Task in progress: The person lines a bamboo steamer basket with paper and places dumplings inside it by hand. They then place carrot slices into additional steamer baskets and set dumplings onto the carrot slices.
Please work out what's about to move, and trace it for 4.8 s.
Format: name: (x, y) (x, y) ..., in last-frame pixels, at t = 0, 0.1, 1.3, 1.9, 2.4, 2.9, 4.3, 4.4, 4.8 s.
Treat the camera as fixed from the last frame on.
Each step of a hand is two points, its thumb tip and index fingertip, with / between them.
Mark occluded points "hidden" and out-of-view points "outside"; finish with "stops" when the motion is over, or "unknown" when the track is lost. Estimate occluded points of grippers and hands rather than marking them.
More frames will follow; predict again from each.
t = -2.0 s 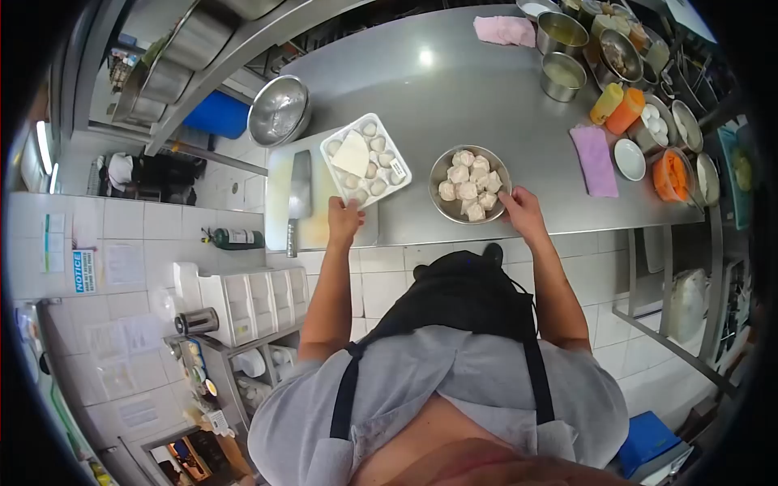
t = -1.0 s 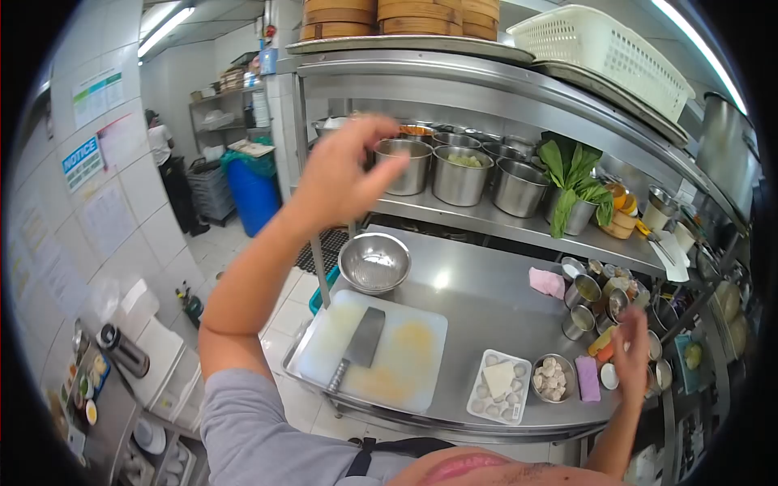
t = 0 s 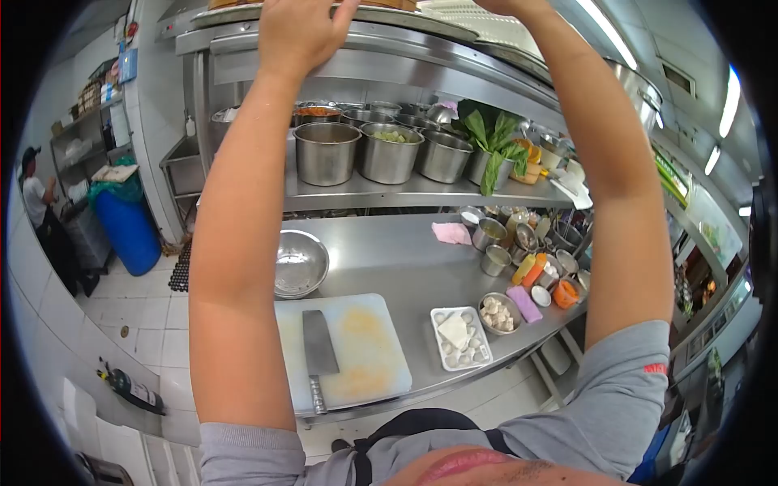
steel cleaver: (319, 354) (319, 354) (319, 354) (319, 354) (319, 354) (319, 354) (323, 350) (329, 349) (370, 345)

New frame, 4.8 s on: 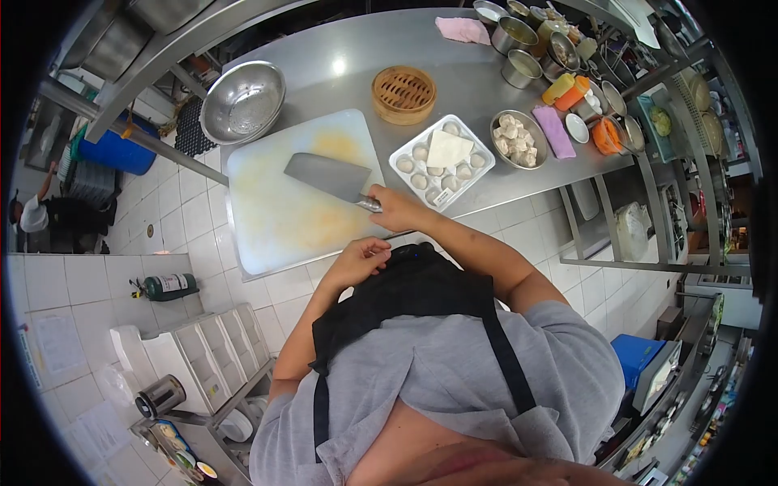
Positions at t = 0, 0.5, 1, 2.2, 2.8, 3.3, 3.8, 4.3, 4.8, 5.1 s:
white plastic dumpling tray: (441, 163) (443, 161) (371, 187) (308, 233) (333, 228) (336, 227) (335, 223) (343, 219) (344, 216) (329, 213)
steel cleaver: (337, 181) (478, 127) (450, 169) (433, 140) (369, 170) (341, 169) (431, 158) (342, 176) (377, 175) (380, 148)
perforated white paper liner: (447, 149) (448, 148) (383, 175) (312, 214) (318, 210) (320, 209) (314, 217) (318, 229) (317, 228) (301, 216)
left hand: (388, 253)/(389, 245) (428, 181)/(426, 192) (334, 198)/(335, 209) (313, 259)/(287, 249) (292, 230)/(290, 238) (297, 223)/(296, 233) (308, 240)/(305, 248) (291, 235)/(284, 229) (288, 232)/(285, 229) (276, 208)/(272, 203)
right hand: (364, 216)/(370, 194) (498, 185)/(506, 184) (489, 190)/(495, 189) (439, 146)/(445, 136) (385, 177)/(397, 171) (364, 180)/(373, 170) (436, 167)/(448, 158) (362, 184)/(374, 176) (406, 182)/(410, 172) (417, 176)/(403, 161)

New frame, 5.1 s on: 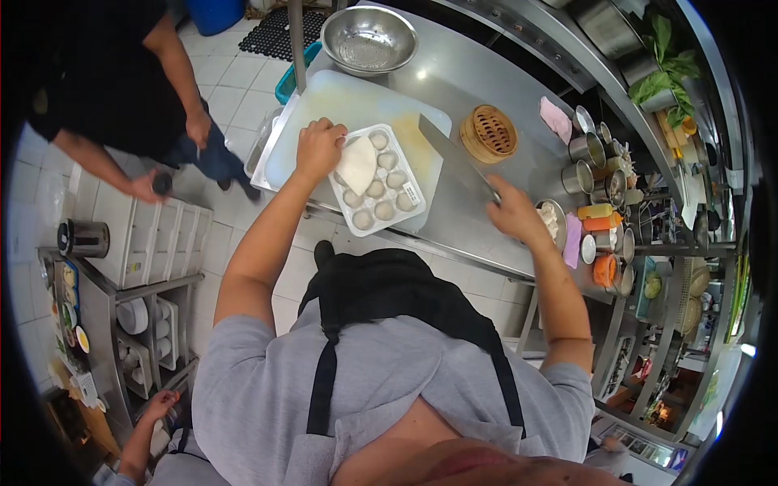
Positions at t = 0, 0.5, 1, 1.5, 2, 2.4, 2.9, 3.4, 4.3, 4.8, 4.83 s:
white plastic dumpling tray: (377, 180) (373, 181) (361, 181) (364, 181) (368, 171) stops
steel cleaver: (459, 160) (411, 119) (417, 123) stops
perforated white paper liner: (357, 164) (361, 174) (365, 166) (369, 158) (374, 151) (374, 151) (374, 151) (371, 150) (397, 149) (423, 186) (424, 185)
left hand: (344, 142)/(344, 134) (373, 145)/(367, 135) (395, 146)/(390, 141) (400, 151)/(395, 147) (375, 214)/(372, 211) (347, 222)/(343, 216) (343, 222)/(340, 217) (334, 226)/(327, 220) (401, 172)/(391, 155) (387, 144)/(384, 154) (388, 142)/(387, 151)
right hand: (488, 200)/(483, 182) (437, 154)/(428, 136) (413, 171)/(406, 179) (412, 166)/(412, 176) (413, 166)/(411, 177) (396, 194)/(405, 183) (380, 196)/(379, 180) (395, 165)/(393, 146) (402, 176)/(414, 176) (474, 182)/(475, 174) (474, 182)/(476, 173)

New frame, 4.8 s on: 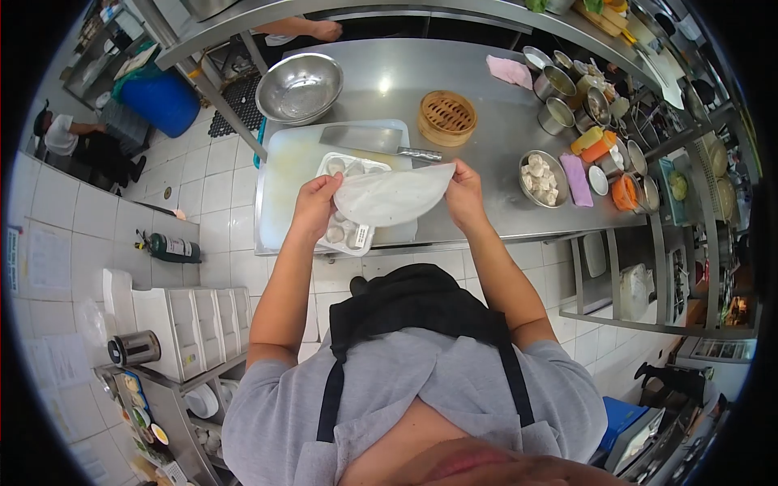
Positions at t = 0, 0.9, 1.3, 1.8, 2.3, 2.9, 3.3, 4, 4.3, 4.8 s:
bamboo steamer basket: (447, 118) (447, 118) (447, 118) (448, 117) (476, 169) hidden hidden (462, 202) stops
perforated white paper liner: (394, 196) (457, 181) (427, 192) (412, 181) (422, 193) (461, 198) (467, 195) stops
left hand: (339, 175)/(343, 183) (293, 182)/(288, 183) (344, 189)/(328, 169) (399, 185)/(394, 173) (410, 192)/(406, 183) (446, 191)/(443, 185) (464, 212)/(470, 201) (456, 205)/(463, 186) (460, 201)/(461, 188) (463, 199)/(461, 187)
right hand: (432, 173)/(430, 164) (485, 178)/(480, 174) (459, 169)/(453, 165) (459, 134)/(459, 119) (482, 196)/(487, 187) (487, 204)/(488, 203) (494, 201)/(503, 205) (471, 222)/(477, 196) (472, 221)/(474, 190) (473, 217)/(469, 186)

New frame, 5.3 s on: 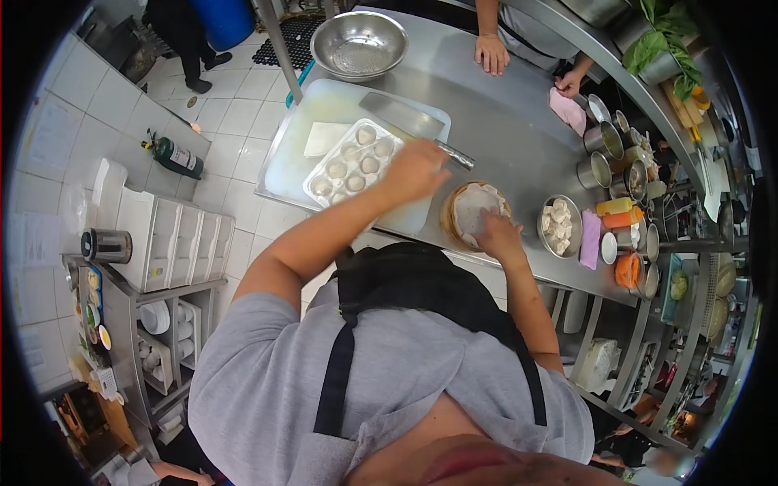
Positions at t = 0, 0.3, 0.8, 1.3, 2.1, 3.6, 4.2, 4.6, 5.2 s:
white plastic dumpling tray: (354, 166) (364, 175) (368, 175) (378, 201) (387, 219) (388, 217) (383, 216) (375, 223) (270, 178)
white dumpling: hidden hidden (399, 156) (405, 171) (413, 195) (415, 175) (405, 164) (468, 173) hidden
white dumpling: hidden hidden hidden hidden (388, 159) (386, 142) stops
white dumpling: hidden hidden hidden hidden (358, 168) (362, 139) stops
white dumpling: hidden hidden hidden hidden (357, 192) (336, 158) stops
left hand: (444, 181)/(446, 162) (373, 167)/(371, 131) (338, 179)/(321, 150) (361, 204)/(365, 197) (366, 217)/(373, 216) (369, 227)/(371, 215) (360, 221)/(366, 214) (350, 223)/(358, 220) (251, 187)/(252, 181)
right hand: (477, 235)/(484, 212) (453, 205)/(459, 189) (381, 191)/(384, 191) (403, 194)/(388, 193) (420, 202)/(397, 206) (431, 174)/(396, 180) (411, 203)/(395, 204) (418, 202)/(405, 205) (457, 175)/(478, 161)

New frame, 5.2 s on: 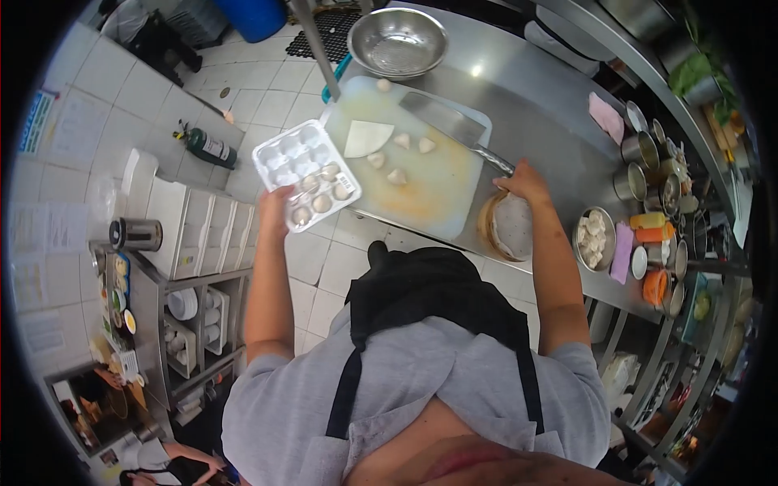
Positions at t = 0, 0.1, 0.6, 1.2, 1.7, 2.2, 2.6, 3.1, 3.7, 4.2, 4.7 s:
white plastic dumpling tray: (306, 175) (314, 170) (328, 163) (330, 166) (330, 163) (322, 160) stops
white dumpling: (427, 145) (427, 145) (427, 145) (427, 145) (427, 145) (435, 143) (541, 206) (522, 247) hidden hidden hidden
white dumpling: (376, 159) (376, 159) (376, 159) (376, 159) (376, 159) (415, 173) (452, 188) (501, 209) (505, 235) hidden hidden
left hand: (288, 186)/(288, 179) (296, 181)/(296, 175) (279, 165)/(274, 172) (330, 148)/(320, 140) (352, 160)/(347, 148) (380, 162)/(379, 150) (385, 159)/(386, 148) (502, 221)/(510, 204) (502, 239)/(511, 226) (406, 176)/(407, 152) (404, 188)/(405, 174)
right hand: (497, 182)/(518, 168) (496, 183)/(516, 169) (526, 181)/(530, 174) (514, 234)/(518, 216) (485, 196)/(489, 172) (430, 150)/(436, 134) (533, 213)/(537, 195) (522, 255)/(526, 241) (521, 255)/(524, 242) (511, 217)/(516, 201) (402, 151)/(403, 130)

